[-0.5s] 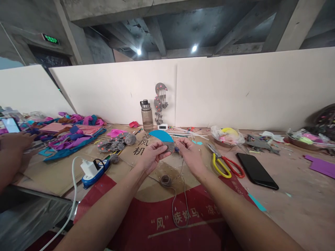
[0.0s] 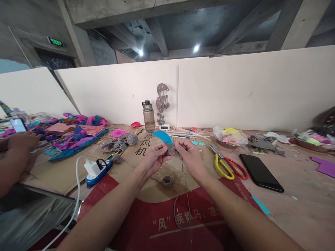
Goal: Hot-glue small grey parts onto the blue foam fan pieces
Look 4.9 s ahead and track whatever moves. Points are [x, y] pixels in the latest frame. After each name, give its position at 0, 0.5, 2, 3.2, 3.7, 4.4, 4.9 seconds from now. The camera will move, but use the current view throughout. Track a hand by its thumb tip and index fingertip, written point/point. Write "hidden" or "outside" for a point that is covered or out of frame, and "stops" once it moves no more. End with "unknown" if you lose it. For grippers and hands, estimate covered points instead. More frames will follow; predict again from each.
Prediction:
dark blue hot glue gun: [177, 151] [177, 151] [177, 151] hidden [180, 142] [176, 145] [175, 144]
grey yarn strand: [186, 188] [186, 187] [182, 182] [171, 175] stops
left hand: [169, 148]/[167, 149] [171, 148]/[168, 149] [159, 140]/[156, 143] [155, 139]/[155, 142] [159, 139]/[158, 144] stops
right hand: [175, 143]/[175, 147] [173, 146]/[175, 152] [172, 149]/[170, 152] unknown

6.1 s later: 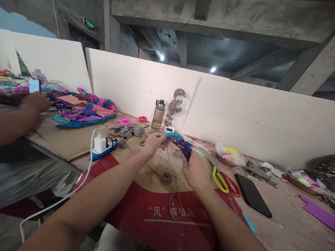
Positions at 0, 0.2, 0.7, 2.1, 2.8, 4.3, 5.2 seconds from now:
blue foam piece with grey yarn-wrapped end: [172, 135] [172, 134] [173, 137] [175, 135] [183, 142] [179, 144] [177, 141]
dark blue hot glue gun: [184, 146] [184, 146] [184, 146] hidden [181, 155] hidden hidden
grey yarn strand: [173, 172] [172, 172] [173, 173] [174, 173] [181, 183] [184, 190] [188, 189]
left hand: [169, 136]/[165, 139] [167, 134]/[164, 137] [170, 137]/[167, 140] [168, 135]/[167, 136] [176, 140]/[173, 142] [184, 154]/[183, 152] [180, 148]/[175, 147]

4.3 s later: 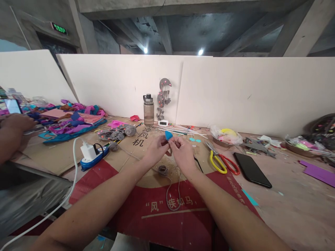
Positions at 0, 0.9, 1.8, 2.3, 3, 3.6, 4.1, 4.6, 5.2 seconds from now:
left hand: [174, 144]/[174, 143] [169, 139]/[164, 140] [167, 139]/[167, 140] [167, 139]/[170, 139] [168, 138]/[167, 140] [169, 142]/[167, 141] [177, 137]/[176, 139] [177, 137]/[175, 139] [174, 138]/[173, 139]
right hand: [171, 142]/[169, 143] [178, 139]/[176, 139] [177, 138]/[176, 143] [177, 138]/[177, 142] [176, 137]/[176, 143] [176, 139]/[178, 144] [178, 137]/[182, 144] [181, 137]/[181, 141] [178, 138]/[178, 143]

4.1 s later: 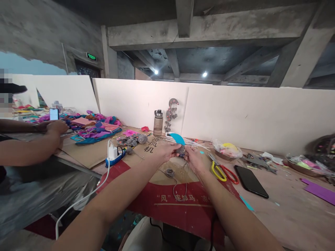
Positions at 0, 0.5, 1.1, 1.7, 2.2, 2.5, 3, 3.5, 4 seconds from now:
blue foam piece with grey yarn-wrapped end: [177, 139] [178, 140] [178, 140] [183, 141] stops
right hand: [184, 145]/[187, 151] [186, 145]/[187, 148] [184, 145]/[184, 150] [184, 145]/[183, 148] [183, 147]/[181, 147] [183, 147]/[182, 148] [184, 146]/[184, 149] [186, 146]/[186, 149] [186, 145]/[187, 148]

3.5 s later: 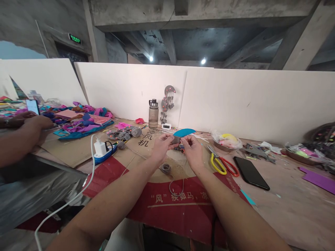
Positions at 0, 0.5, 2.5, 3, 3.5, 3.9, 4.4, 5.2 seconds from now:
blue foam piece with grey yarn-wrapped end: [183, 133] [183, 133] [163, 121] [165, 122] [166, 122] [167, 123] [168, 123] [165, 121]
dark blue hot glue gun: [179, 148] [179, 148] hidden [182, 131] [181, 132] [180, 133] [179, 134] [183, 132]
grey yarn strand: [184, 176] [184, 176] [152, 167] stops
left hand: [175, 136]/[173, 139] [176, 137]/[173, 138] [158, 125]/[156, 128] stops

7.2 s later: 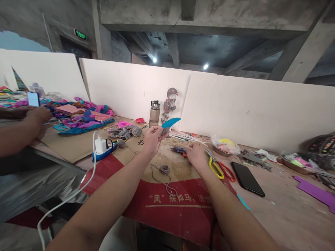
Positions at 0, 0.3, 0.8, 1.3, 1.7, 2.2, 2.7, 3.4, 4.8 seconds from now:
blue foam piece with grey yarn-wrapped end: [170, 123] [178, 132] [180, 130] [182, 131] [183, 132] [183, 132] [184, 132] [185, 133] [177, 139]
grey yarn strand: [152, 167] [165, 174] [177, 166] [182, 169] [184, 169] [186, 169] [184, 169] [185, 168] [181, 177]
left hand: [164, 127]/[162, 130] [173, 135]/[171, 135] [172, 133]/[169, 135] [173, 134]/[170, 136] [175, 136]/[171, 137] [175, 136]/[172, 137] [175, 137]/[178, 137] [181, 140]/[181, 141] [180, 144]/[175, 146]

